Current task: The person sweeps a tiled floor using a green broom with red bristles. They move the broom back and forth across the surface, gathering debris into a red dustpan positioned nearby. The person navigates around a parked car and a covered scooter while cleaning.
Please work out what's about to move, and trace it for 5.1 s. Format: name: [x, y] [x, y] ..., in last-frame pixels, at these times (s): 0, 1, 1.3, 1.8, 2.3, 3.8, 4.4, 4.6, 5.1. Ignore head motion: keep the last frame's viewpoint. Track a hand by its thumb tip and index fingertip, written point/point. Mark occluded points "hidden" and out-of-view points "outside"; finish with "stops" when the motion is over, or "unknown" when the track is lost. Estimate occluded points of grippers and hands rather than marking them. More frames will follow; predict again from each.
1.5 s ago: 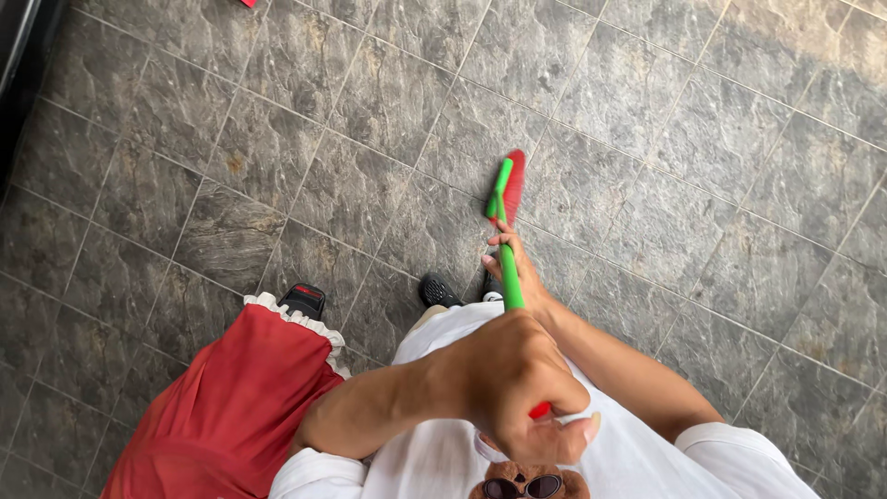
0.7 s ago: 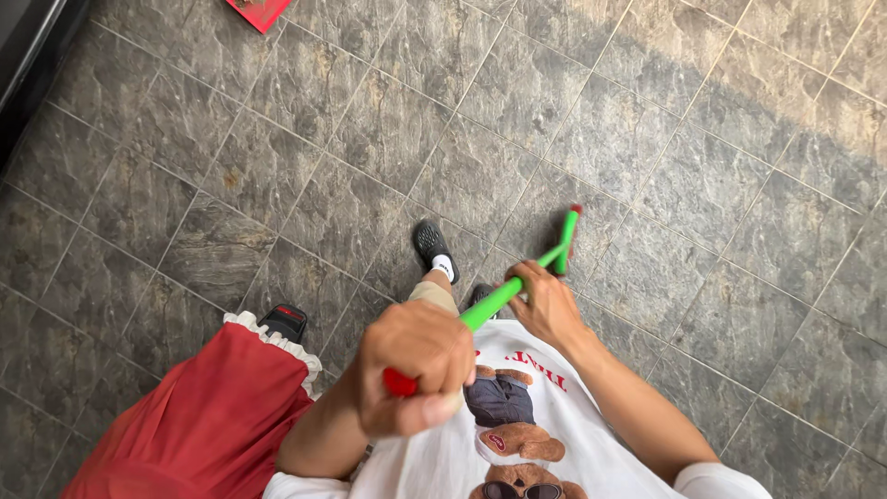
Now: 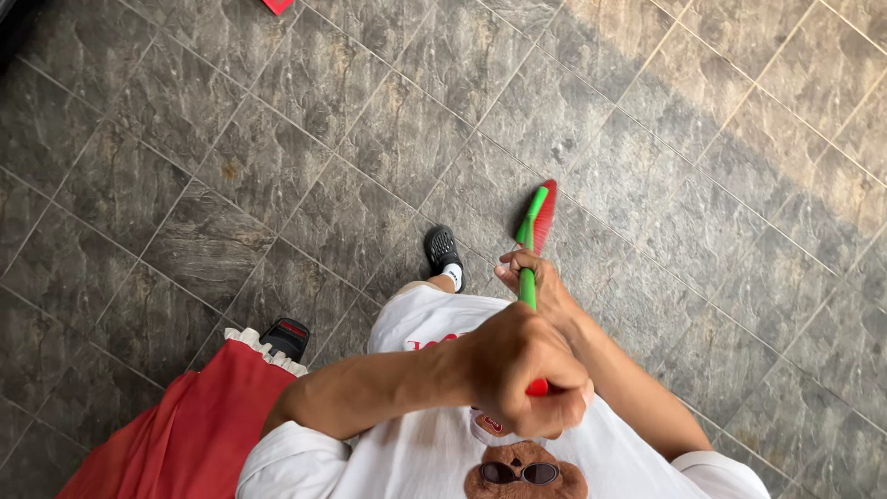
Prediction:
green broom with red bristles: [527, 276] [534, 212] [579, 176] [507, 85] [468, 61] [293, 341] [203, 220] [99, 310] [87, 319]
left hand: [578, 407]/[557, 408] [502, 265]/[458, 259] [587, 191]/[550, 193] [629, 134]/[603, 144] [575, 87]/[544, 122] [309, 488]/outside [115, 348]/[128, 352] outside outside
right hand: [499, 279]/[523, 287] [517, 228]/[535, 235] [550, 196]/[565, 206] [464, 124]/[483, 133] [433, 119]/[442, 112] [332, 319]/[328, 313] [263, 219]/[263, 214] [180, 316]/[189, 304] [184, 317]/[185, 309]

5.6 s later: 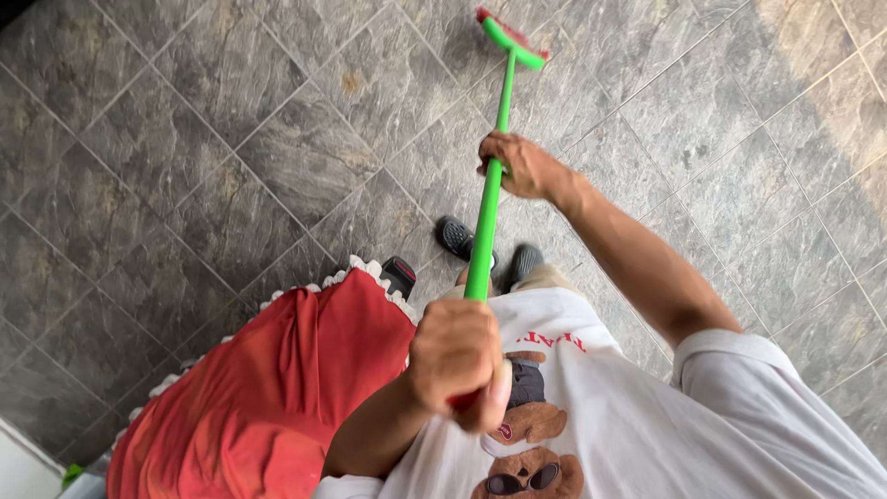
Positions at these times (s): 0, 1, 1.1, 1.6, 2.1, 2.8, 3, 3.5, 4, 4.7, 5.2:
green broom with red bristles: [495, 171] outside outside [652, 465] outside outside outside outside outside outside outside
left hand: [499, 366]/[470, 382] outside outside outside outside outside outside outside outside outside outside
right hand: [482, 170]/[487, 167] [634, 481]/[631, 465] [628, 484]/[631, 481] [591, 401]/[601, 401] outside outside outside outside outside outside outside

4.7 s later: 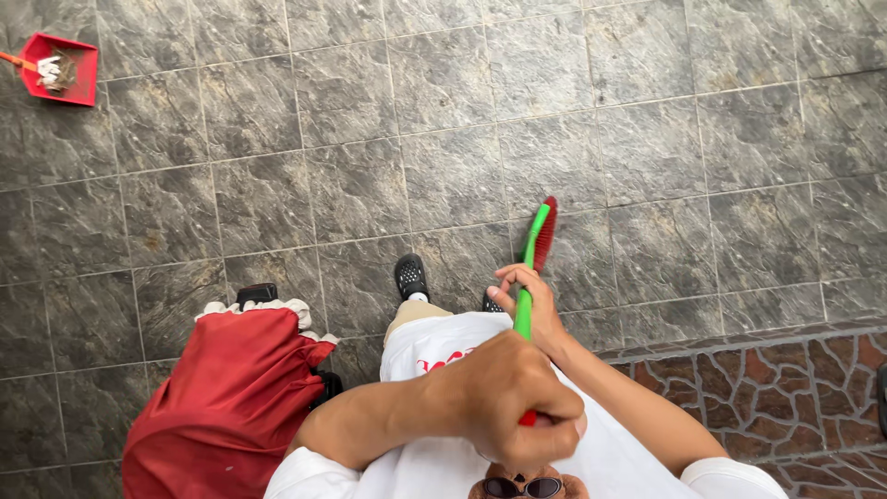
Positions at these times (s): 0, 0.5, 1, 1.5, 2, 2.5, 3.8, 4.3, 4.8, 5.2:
green broom with red bristles: [524, 298] [344, 221] [333, 206] [592, 205] [610, 183] [397, 138] [664, 63] [637, 41] [440, 19] [360, 15]
left hand: [569, 430]/[550, 437] [396, 327]/[369, 339] [386, 319]/[354, 323] [575, 238]/[542, 245] [606, 163]/[584, 180] [450, 200]/[432, 195] [675, 32]/[636, 56] [696, 2]/[661, 31] outside/[508, 12] [453, 17]/[439, 29]
right hand: [491, 292]/[506, 295] [336, 234]/[349, 229] [339, 221]/[362, 213] [577, 246]/[573, 235] [570, 200]/[562, 193] [381, 186]/[408, 173] [635, 108]/[646, 104] [590, 99]/[621, 94] [417, 90]/[444, 79] [344, 64]/[360, 63]

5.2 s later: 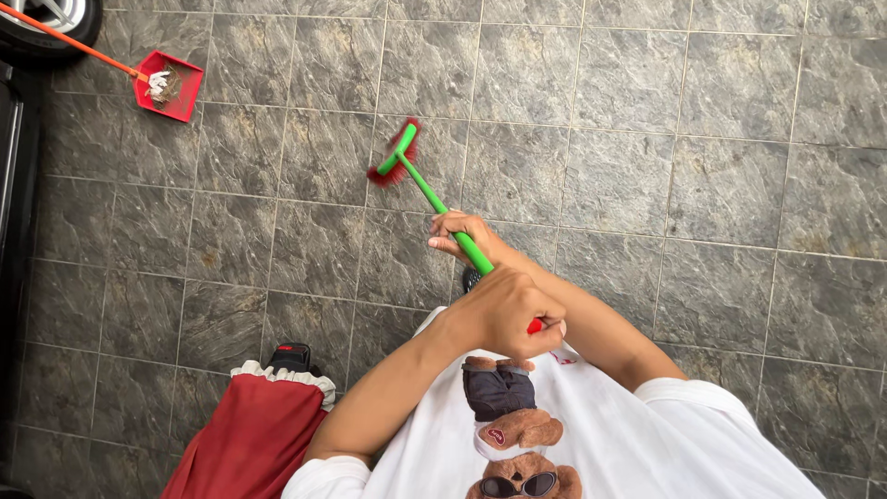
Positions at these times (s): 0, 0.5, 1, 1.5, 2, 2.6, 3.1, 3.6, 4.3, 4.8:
green broom with red bristles: [462, 240] [565, 276] [813, 255] [720, 242] [471, 183] [503, 168] [766, 102] [614, 76] [322, 57] outside
left hand: [556, 333]/[539, 336] [617, 492]/[576, 457] [835, 245]/[791, 280] [841, 301]/[776, 320] [592, 214]/[562, 234] [465, 250]/[436, 251] [755, 79]/[716, 116] [711, 38]/[677, 85] [402, 23]/[395, 44] outside/[258, 3]
right hand: [431, 245]/[447, 242] [511, 279]/[536, 272] [747, 245]/[758, 239] [653, 259]/[671, 257] [441, 201]/[459, 198] [484, 208]/[519, 200] [712, 149]/[717, 143] [575, 126]/[599, 124] [315, 105]/[339, 102] [378, 57]/[398, 46]

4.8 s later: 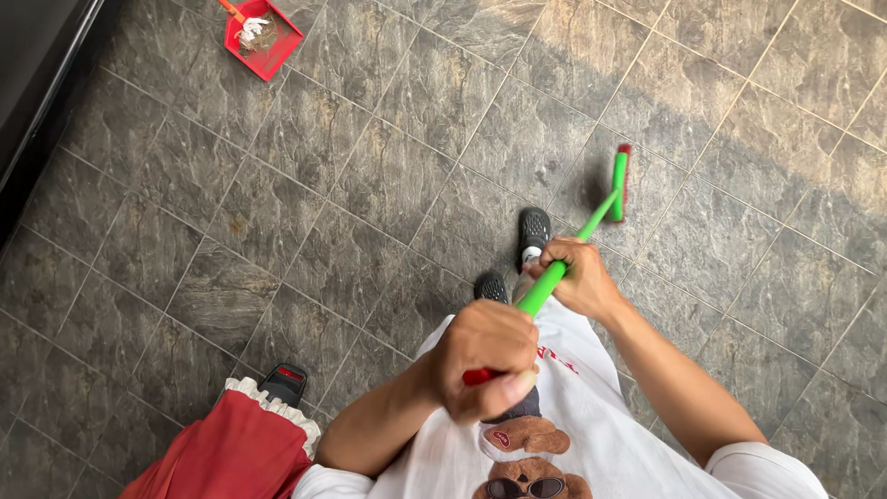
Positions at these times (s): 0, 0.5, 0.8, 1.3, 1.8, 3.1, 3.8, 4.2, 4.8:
green broom with red bristles: [556, 270] [534, 143] [475, 72] [444, 23] [457, 23] [404, 313] [324, 344] [156, 376] [85, 423]
left hand: [522, 384]/[491, 376] [600, 178]/[580, 197] [598, 47]/[576, 71] [500, 59]/[476, 63] outside/[418, 27] [305, 390]/[290, 395] [335, 498]/[326, 498] outside outside
right hand: [527, 270]/[552, 272] [504, 180]/[528, 179] [441, 130]/[467, 123] [417, 89]/[447, 83] [452, 80]/[477, 76] [415, 302]/[439, 311] [329, 318]/[349, 325] [185, 346]/[216, 346] [138, 415]/[178, 398]

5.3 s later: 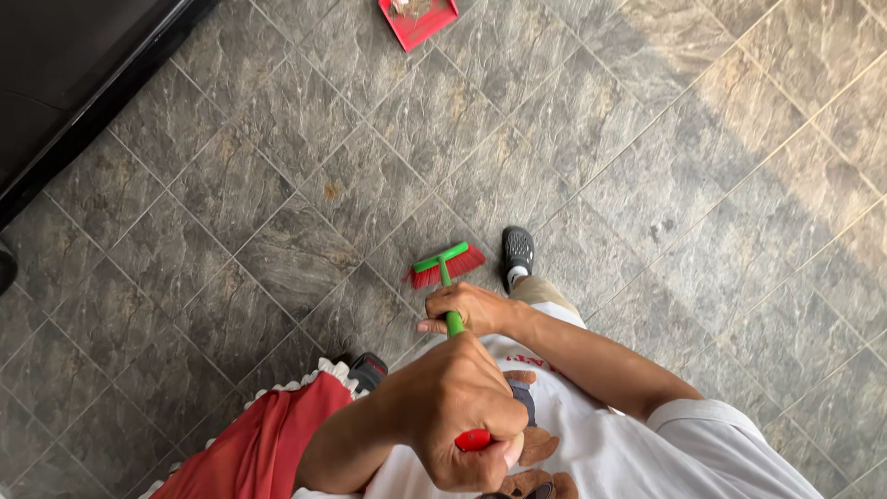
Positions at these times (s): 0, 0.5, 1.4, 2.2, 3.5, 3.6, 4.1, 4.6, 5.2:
green broom with red bristles: [455, 322] [488, 175] [134, 179] [305, 150] [446, 271] [412, 235] [283, 0] [240, 15] outside
left hand: [499, 448]/[477, 446] [593, 278]/[566, 274] [123, 272]/[100, 267] [317, 244]/[290, 238] [366, 316]/[336, 297] [322, 266]/[291, 244] [162, 66]/[139, 48] outside [118, 85]/[89, 62]
right hand: [423, 332]/[446, 321] [453, 202]/[478, 196] [158, 218]/[171, 203] [310, 164]/[320, 157] [456, 286]/[456, 272] [425, 259]/[425, 243] [306, 45]/[315, 36] [289, 93]/[292, 75] [273, 34]/[277, 22]

